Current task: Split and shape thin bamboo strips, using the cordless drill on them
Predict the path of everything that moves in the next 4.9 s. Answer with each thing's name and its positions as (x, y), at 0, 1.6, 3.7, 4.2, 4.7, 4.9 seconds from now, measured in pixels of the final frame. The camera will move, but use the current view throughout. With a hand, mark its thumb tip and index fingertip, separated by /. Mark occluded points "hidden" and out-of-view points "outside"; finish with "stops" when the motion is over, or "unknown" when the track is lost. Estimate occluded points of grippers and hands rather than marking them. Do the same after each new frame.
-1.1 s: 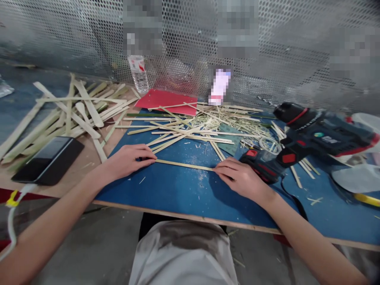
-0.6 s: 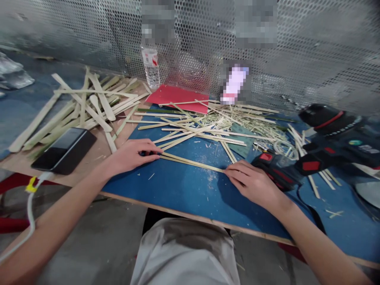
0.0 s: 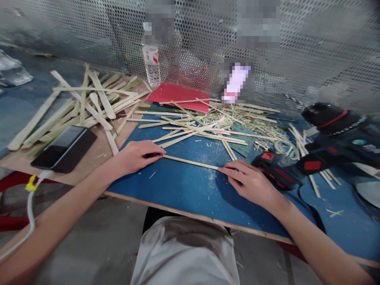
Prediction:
stacked thin bamboo strips: (191, 162) (220, 166) (226, 169) (226, 169) (248, 178) (248, 178)
single thin bamboo strip: hidden hidden hidden hidden outside (220, 156)
left hand: (161, 156)/(165, 155) (179, 159)/(177, 156) (181, 160)/(179, 158) (181, 160)/(179, 158) (193, 164)/(191, 157) (228, 184)/(232, 172)
right hand: (229, 176)/(220, 171) (226, 175)/(217, 170) (302, 164)/(307, 157) (305, 172)/(307, 169) outside (242, 207)/(234, 205)

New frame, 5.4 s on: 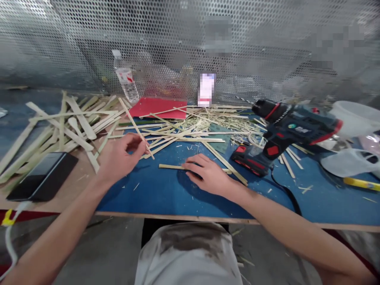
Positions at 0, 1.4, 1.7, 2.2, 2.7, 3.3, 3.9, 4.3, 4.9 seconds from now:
single thin bamboo strip: (137, 128) (152, 142) (161, 150) (179, 162) (180, 159) (175, 162) (157, 158) (168, 160) (170, 161)
left hand: (150, 144)/(148, 146) (158, 165)/(159, 165) (159, 167)/(159, 165) (161, 167)/(162, 165) (161, 167)/(161, 165) (157, 165)/(155, 164) stops
right hand: (189, 174)/(182, 167) (185, 171)/(178, 169) (186, 170)/(178, 170) (187, 169)/(181, 169) (227, 171)/(220, 169) (220, 172)/(214, 170) (223, 170)/(218, 169) (227, 169)/(221, 167) (234, 172)/(227, 165)

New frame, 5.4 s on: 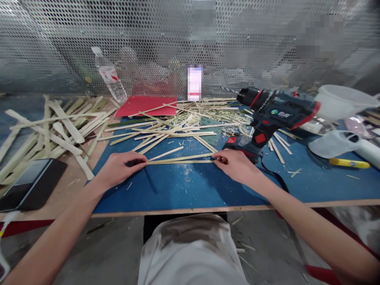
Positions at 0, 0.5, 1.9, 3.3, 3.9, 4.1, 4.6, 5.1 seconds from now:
single thin bamboo strip: (166, 154) (169, 157) (153, 140) (138, 142) (141, 147) (142, 140) (136, 140) (138, 133)
right hand: (217, 161)/(213, 160) (215, 161)/(211, 162) (215, 162)/(207, 161) (209, 162)/(208, 163) stops

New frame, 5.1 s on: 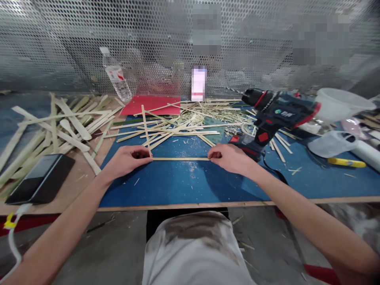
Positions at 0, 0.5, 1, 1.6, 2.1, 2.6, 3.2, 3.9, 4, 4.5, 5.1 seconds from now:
single thin bamboo strip: (146, 131) (140, 136) (140, 136) (140, 134) (139, 133) (136, 135) (135, 137) (138, 137) (137, 135) (138, 132) (135, 135)
right hand: (214, 160)/(211, 160) (214, 159)/(211, 159) (214, 159)/(211, 159) (216, 162)/(198, 159) (214, 160)/(198, 159) (214, 159)/(197, 160) (213, 160)/(197, 159) (212, 160)/(197, 160) (212, 160)/(197, 159) (212, 160)/(197, 159) (206, 162)/(196, 161)

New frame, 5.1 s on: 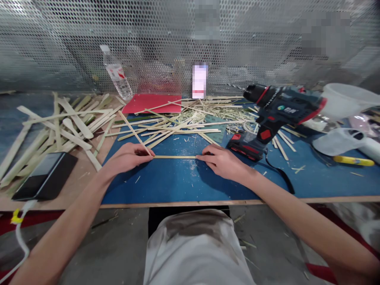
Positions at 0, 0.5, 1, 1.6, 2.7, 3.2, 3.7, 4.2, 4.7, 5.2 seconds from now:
single thin bamboo strip: (135, 133) (136, 132) (137, 133) (135, 136) (140, 135) (149, 132) (157, 132) (171, 130) stops
left hand: (155, 158)/(154, 157) (155, 158)/(154, 157) (154, 158)/(154, 157) (152, 158)/(153, 156) (151, 157)/(151, 156) (153, 157)/(153, 156) (152, 152)/(152, 146) (170, 156)/(168, 159) (169, 154)/(169, 158) (176, 157)/(176, 159)
right hand: (207, 160)/(197, 159) (196, 160)/(188, 159) (190, 159)/(179, 159) stops

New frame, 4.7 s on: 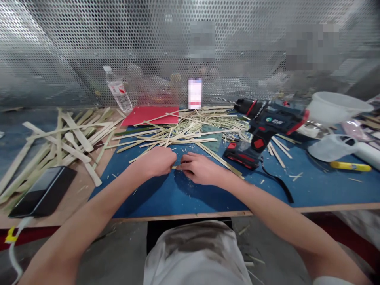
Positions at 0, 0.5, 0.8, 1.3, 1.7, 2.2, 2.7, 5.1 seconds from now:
stacked thin bamboo strips: (177, 167) (178, 167) (179, 167) (184, 167) (185, 166) (185, 166) (185, 167) (176, 167)
left hand: (167, 164)/(167, 169) (173, 167)/(173, 169) (176, 167)/(174, 168) (177, 167)/(174, 169) (178, 166)/(174, 168) (178, 166)/(175, 168) (177, 166)/(174, 168) (167, 165)/(173, 169)
right hand: (185, 170)/(177, 170) (186, 170)/(178, 171) (188, 169)/(182, 171) (210, 166)/(205, 168) (217, 166)/(214, 167) stops

